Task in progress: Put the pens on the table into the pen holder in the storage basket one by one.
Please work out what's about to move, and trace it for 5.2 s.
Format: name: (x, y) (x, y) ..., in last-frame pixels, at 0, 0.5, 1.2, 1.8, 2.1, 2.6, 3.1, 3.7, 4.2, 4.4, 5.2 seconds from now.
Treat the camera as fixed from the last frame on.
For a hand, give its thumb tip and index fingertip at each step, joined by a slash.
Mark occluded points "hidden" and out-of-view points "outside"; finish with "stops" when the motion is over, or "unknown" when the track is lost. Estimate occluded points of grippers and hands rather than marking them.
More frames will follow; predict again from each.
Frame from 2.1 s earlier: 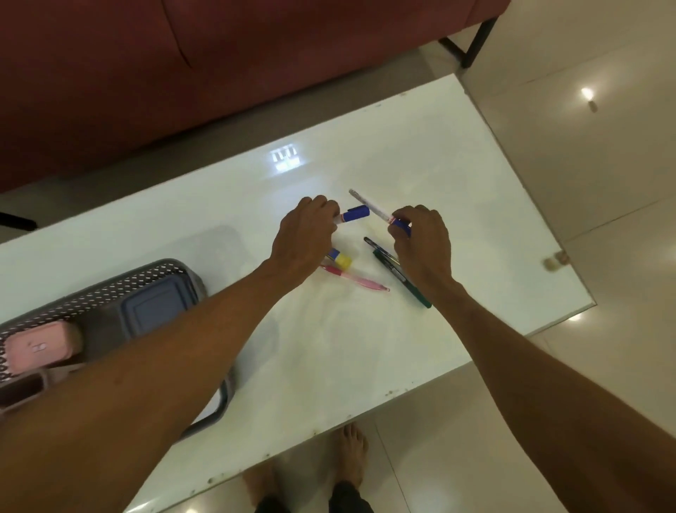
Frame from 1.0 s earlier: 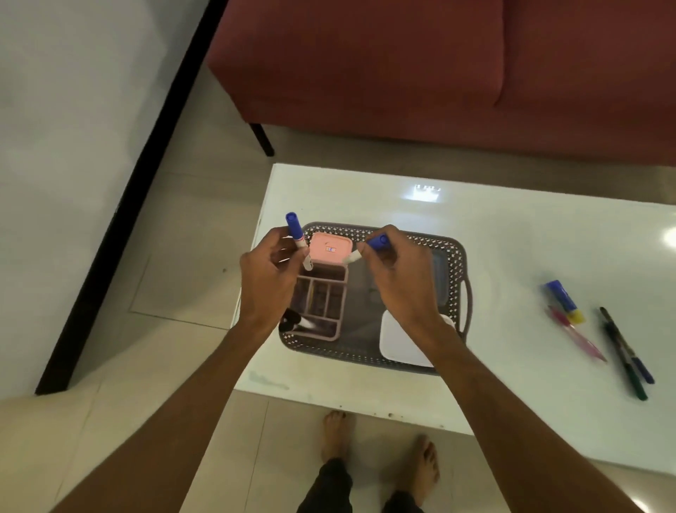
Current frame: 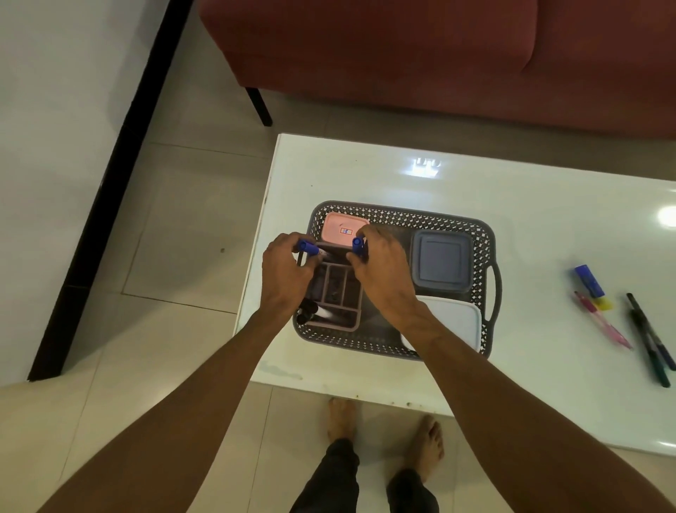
blue ballpoint pen: (652, 332) (652, 332) (652, 332) (652, 332) (672, 350) outside (455, 220) (292, 270) (292, 283) (294, 282) (318, 263)
dark green pen: (650, 348) (650, 348) (650, 348) (666, 367) (659, 365) outside (556, 278) (360, 270) (319, 268) (315, 271) (327, 263)
left hand: (320, 258)/(312, 243) (352, 264)/(330, 227) (646, 351)/(651, 331) outside (664, 342)/(666, 341) (671, 308)/outside (471, 234)/(464, 216) (302, 273)/(290, 257) (304, 292)/(296, 283) (307, 290)/(297, 279) (316, 288)/(298, 269)
right hand: (350, 256)/(358, 235) (384, 261)/(403, 232) outside (669, 378)/outside (668, 379)/(669, 369) outside (586, 298)/(587, 280) (373, 276)/(355, 263) (336, 272)/(323, 261) (325, 279)/(318, 269) (361, 281)/(343, 252)

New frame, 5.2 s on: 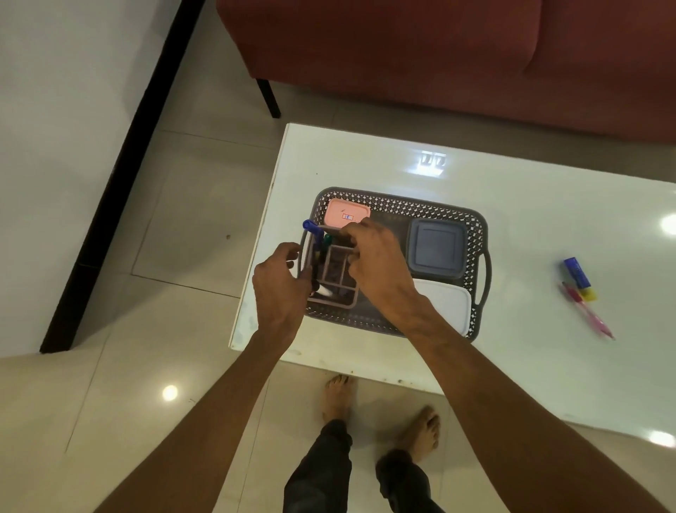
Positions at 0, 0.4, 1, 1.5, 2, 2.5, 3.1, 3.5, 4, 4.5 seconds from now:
blue and yellow glue stick: (579, 278) (579, 278) (579, 278) (583, 282) (570, 275) (488, 234) (341, 253) (351, 264) (353, 274) (353, 274)
pink pen: (587, 310) (587, 310) (587, 310) (601, 317) (582, 319) (578, 289) (441, 258) (428, 266) (404, 262) (340, 264)
left hand: (317, 265)/(300, 247) (384, 271)/(377, 248) (565, 308)/(575, 296) (580, 291)/(598, 289) (565, 277)/(576, 272) (499, 254)/(506, 230) (354, 265)/(343, 246) (357, 269)/(351, 256) (351, 266)/(345, 243) (314, 260)/(305, 238)
right hand: (358, 260)/(343, 233) (419, 265)/(421, 247) (620, 338)/(623, 323) (622, 336)/(627, 322) (606, 341)/(608, 335) (599, 306)/(605, 300) (454, 264)/(457, 253) (436, 270)/(439, 260) (413, 265)/(413, 256) (347, 266)/(343, 257)

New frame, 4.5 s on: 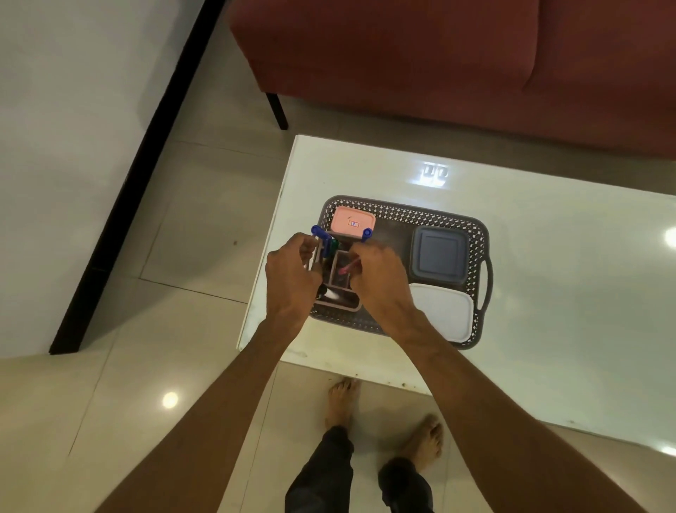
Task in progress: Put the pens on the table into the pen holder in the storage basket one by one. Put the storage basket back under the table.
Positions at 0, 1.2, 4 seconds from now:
gray storage basket: (398, 272) (396, 270) (343, 338)
left hand: (323, 263)/(315, 242) (313, 251)/(313, 250) (289, 339)/(291, 335)
right hand: (355, 270)/(350, 261) (485, 283)/(501, 278) (392, 359)/(393, 355)

